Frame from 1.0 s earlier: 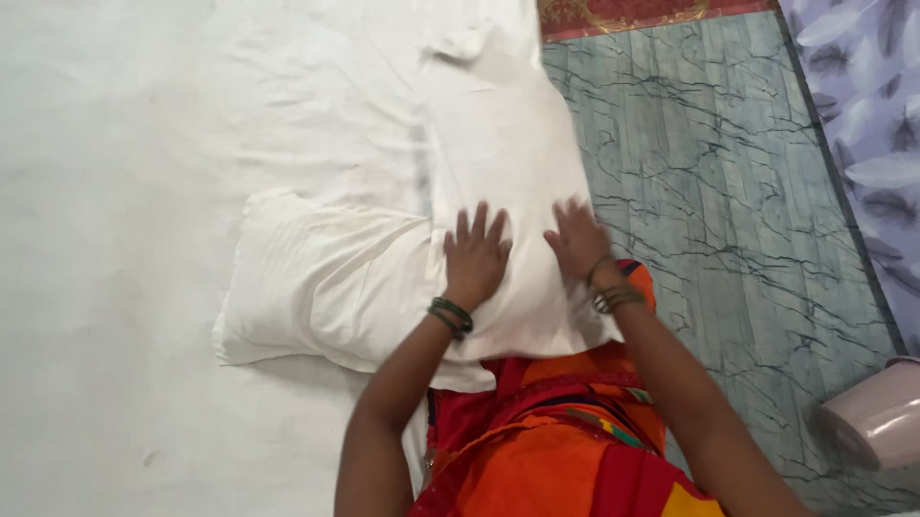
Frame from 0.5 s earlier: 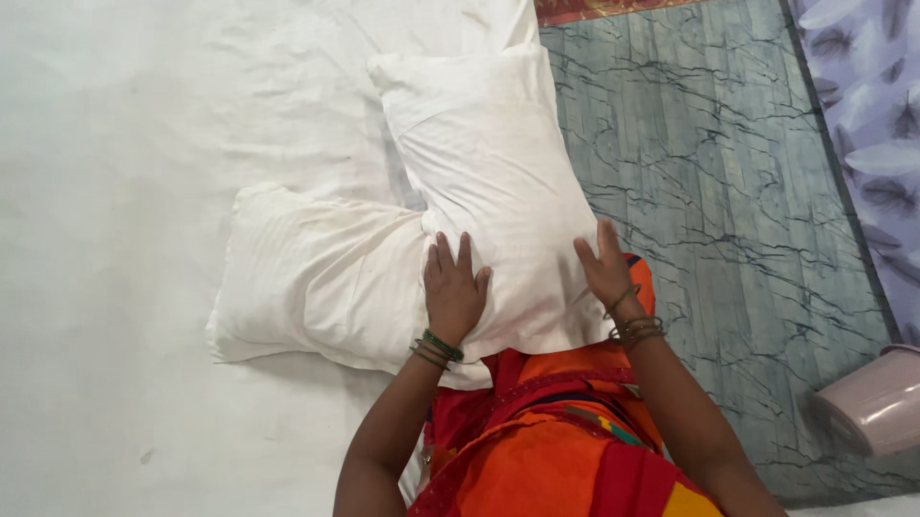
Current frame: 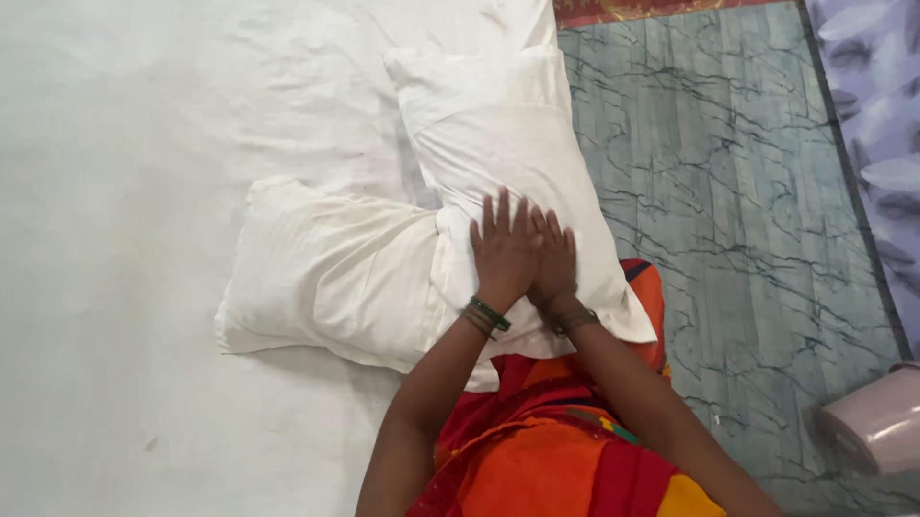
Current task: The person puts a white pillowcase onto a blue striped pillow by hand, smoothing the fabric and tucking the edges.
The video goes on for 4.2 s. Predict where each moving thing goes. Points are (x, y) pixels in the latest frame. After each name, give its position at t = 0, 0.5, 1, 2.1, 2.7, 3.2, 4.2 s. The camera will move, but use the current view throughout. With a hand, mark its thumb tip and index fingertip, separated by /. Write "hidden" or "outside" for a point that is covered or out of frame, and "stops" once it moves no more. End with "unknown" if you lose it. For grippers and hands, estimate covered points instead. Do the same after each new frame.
pillow in white pillowcase: (510, 201) (509, 202) (502, 205) (485, 255) (490, 184) (500, 159) (505, 161)
left hand: (535, 240)/(518, 201) (537, 266)/(509, 223) (523, 272)/(487, 233) (442, 217)/(401, 231) (454, 189)/(412, 185) (485, 172)/(441, 164) (491, 159)/(449, 163)
right hand: (516, 252)/(528, 213) (567, 265)/(590, 235) (574, 231)/(604, 204) (475, 183)/(486, 149) (468, 133)/(460, 113) (500, 112)/(494, 100) (497, 107)/(489, 96)

